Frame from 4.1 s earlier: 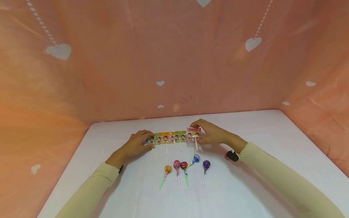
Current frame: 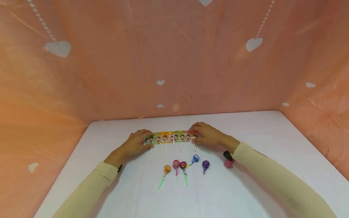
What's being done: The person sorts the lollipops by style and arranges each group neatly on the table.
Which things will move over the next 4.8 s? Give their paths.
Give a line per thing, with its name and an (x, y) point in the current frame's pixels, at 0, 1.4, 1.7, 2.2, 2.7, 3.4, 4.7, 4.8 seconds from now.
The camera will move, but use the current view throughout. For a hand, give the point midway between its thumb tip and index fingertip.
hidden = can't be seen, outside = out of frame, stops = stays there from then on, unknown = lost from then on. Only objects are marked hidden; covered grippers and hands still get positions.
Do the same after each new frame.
orange round lollipop: (166, 171) (166, 171) (166, 171) (166, 171) (166, 171) (165, 171) (144, 161) (143, 161)
left hand: (152, 141) (148, 144) (156, 155) (166, 169) (165, 171) (163, 171) (141, 160) (141, 159)
right hand: (188, 137) (205, 146) (206, 153) (205, 160) (202, 166) stops

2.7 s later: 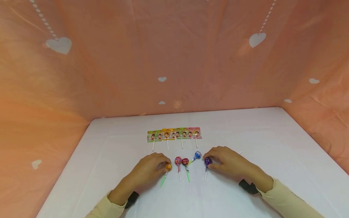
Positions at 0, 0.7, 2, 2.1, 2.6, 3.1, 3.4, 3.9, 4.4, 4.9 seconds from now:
orange round lollipop: (168, 168) (167, 169) (146, 159) stops
purple round lollipop: (208, 163) (208, 164) (208, 164) (207, 164) (207, 164) (208, 166) (207, 165) (208, 166) (196, 160) (159, 167)
left hand: (167, 168) (165, 168) (144, 157) stops
right hand: (204, 163) (204, 164) (205, 162) (205, 162) (205, 162) (205, 165) (204, 166) (204, 166) (192, 160) (158, 166)

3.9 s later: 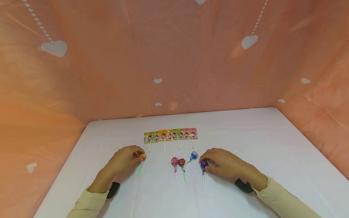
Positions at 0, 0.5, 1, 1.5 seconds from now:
purple round lollipop: (204, 166) (191, 160) (156, 168) (174, 167)
right hand: (201, 166) (188, 160) (154, 166) (171, 165)

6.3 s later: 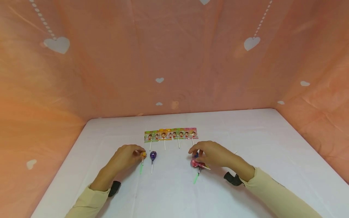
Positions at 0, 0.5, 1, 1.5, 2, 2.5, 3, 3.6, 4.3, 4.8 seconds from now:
pink round lollipop: (195, 164) (193, 166) (194, 167) (194, 167) (192, 166) (190, 162) (189, 160) (181, 157) (173, 155) (167, 155)
right hand: (191, 158) (189, 165) (190, 166) (191, 166) (190, 166) (189, 161) (187, 160) (178, 156) (170, 153) (164, 153)

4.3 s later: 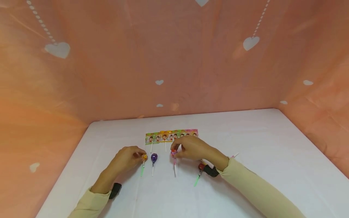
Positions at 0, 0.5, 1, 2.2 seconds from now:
pink round lollipop: (174, 156) (168, 156) (167, 156) (163, 157)
right hand: (171, 155) (165, 154) (165, 155) (160, 156)

